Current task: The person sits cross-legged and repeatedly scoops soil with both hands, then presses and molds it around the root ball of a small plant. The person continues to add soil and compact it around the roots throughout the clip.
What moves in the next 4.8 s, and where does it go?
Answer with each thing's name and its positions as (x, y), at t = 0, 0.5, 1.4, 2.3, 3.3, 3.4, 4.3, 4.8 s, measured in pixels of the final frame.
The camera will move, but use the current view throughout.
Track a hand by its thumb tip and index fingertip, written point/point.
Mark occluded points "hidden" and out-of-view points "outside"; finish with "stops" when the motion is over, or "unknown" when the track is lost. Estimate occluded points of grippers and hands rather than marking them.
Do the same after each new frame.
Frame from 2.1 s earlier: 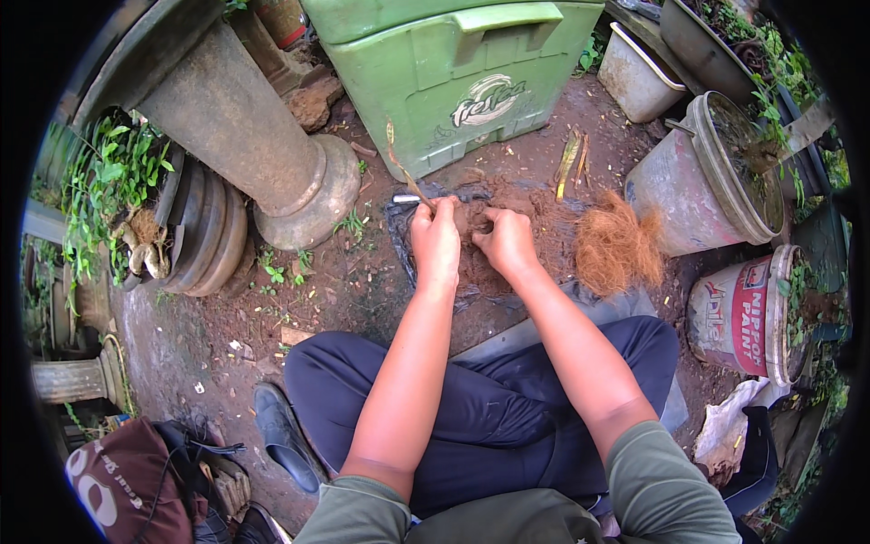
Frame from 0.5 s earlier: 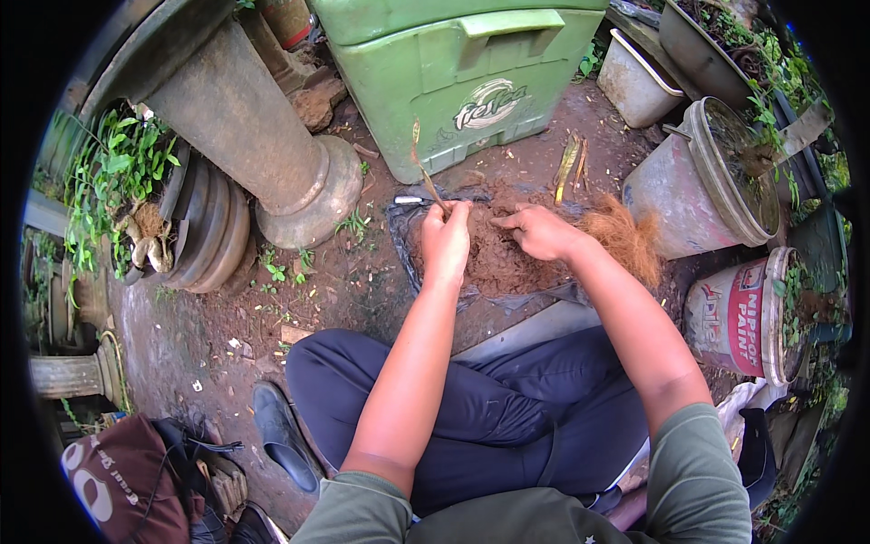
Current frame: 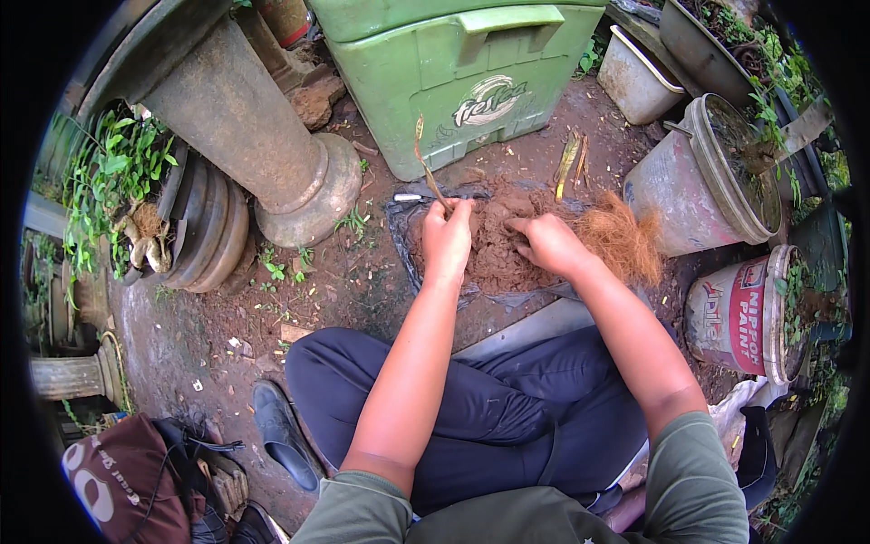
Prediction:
small plant with soil root ball: (447, 209) (449, 208) (493, 225) (512, 239) (490, 221) (495, 222) (516, 233) (512, 235)
left hand: (463, 201)/(468, 204) (462, 203)/(471, 207) (504, 241)/(502, 213) (509, 232)/(510, 219) (477, 211)/(498, 203) (484, 213)/(504, 202) (495, 231)/(525, 211) (503, 252)/(526, 212)
right hand: (524, 248)/(515, 224) (544, 221)/(549, 214) (536, 236)/(534, 226) (529, 242)/(527, 229) (530, 246)/(533, 237) (531, 249)/(537, 242) (514, 243)/(516, 213) (525, 240)/(517, 215)

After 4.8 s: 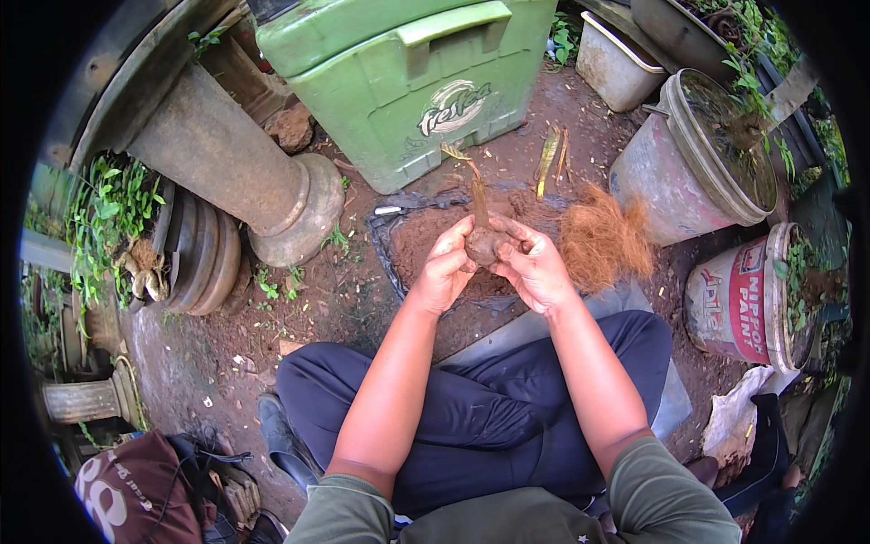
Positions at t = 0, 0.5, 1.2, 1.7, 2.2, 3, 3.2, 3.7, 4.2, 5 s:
small plant with soil root ball: (483, 241) (482, 246) (488, 249) (491, 245) (491, 251) (493, 243) (496, 246) (498, 239) stops
left hand: (472, 259)/(496, 216) (503, 271)/(503, 224) (508, 268)/(497, 225) (509, 267)/(503, 229) (514, 275)/(506, 240) (509, 265)/(496, 230) (509, 263)/(491, 233) (514, 261)/(500, 226) (507, 263)/(495, 219) (501, 260)/(497, 219)
right hand: (495, 245)/(488, 220) (507, 249)/(492, 218) (500, 243)/(484, 231) (514, 230)/(485, 227) (504, 245)/(488, 231) (513, 241)/(496, 222) (510, 238)/(496, 222) (506, 235)/(499, 217) (504, 236)/(499, 215) (506, 249)/(496, 224)

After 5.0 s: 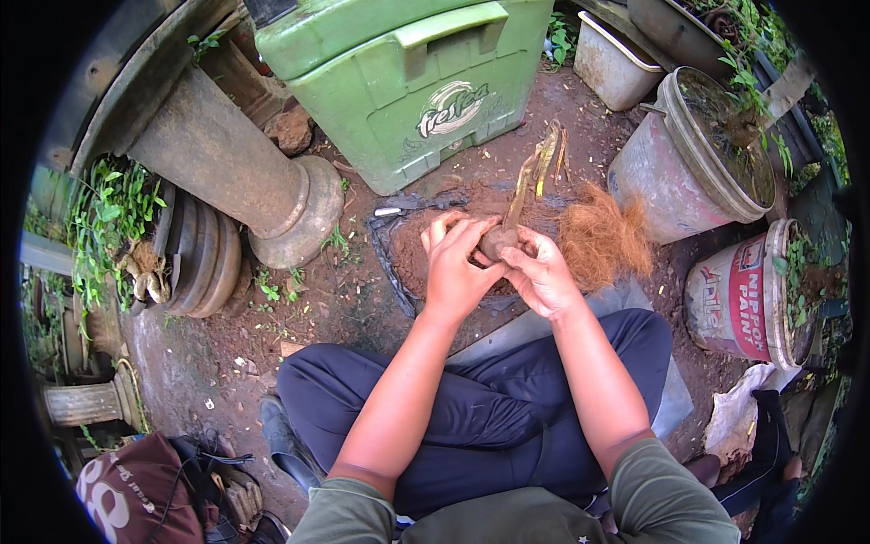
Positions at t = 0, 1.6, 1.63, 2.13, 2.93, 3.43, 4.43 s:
small plant with soil root ball: (502, 239) (493, 257) (495, 256) (497, 236) (456, 216) (432, 213) (443, 217)
left hand: (500, 259)/(495, 218) (501, 272)/(494, 232) (501, 273)/(494, 233) (477, 223)/(497, 217) (475, 231)/(456, 203) (454, 218)/(434, 203) (459, 223)/(447, 207)
right hand: (504, 249)/(495, 224) (512, 235)/(496, 238) (512, 235)/(495, 239) (516, 228)/(488, 223) (520, 234)/(520, 236) (525, 254)/(531, 230) (520, 231)/(519, 222)

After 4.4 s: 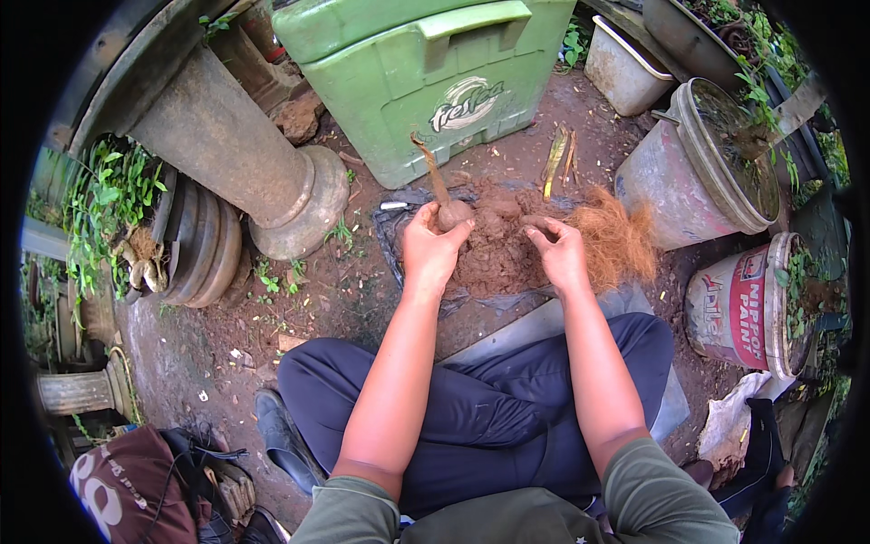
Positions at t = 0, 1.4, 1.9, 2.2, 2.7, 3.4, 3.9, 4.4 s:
small plant with soil root ball: (453, 214) (496, 240) (503, 239) (499, 242) (492, 248) (470, 247) (452, 226) (459, 224)
left hand: (469, 220)/(457, 203) (492, 230)/(488, 218) (507, 235)/(500, 220) (503, 232)/(493, 219) (499, 238)/(503, 224) (477, 229)/(479, 222) (458, 217)/(460, 213) (472, 222)/(472, 216)
right hand: (528, 231)/(528, 222) (513, 240)/(517, 219) (515, 246)/(520, 224) (518, 245)/(524, 223) (510, 254)/(523, 228) (519, 254)/(531, 228) (541, 237)/(554, 224) (555, 236)/(560, 220)

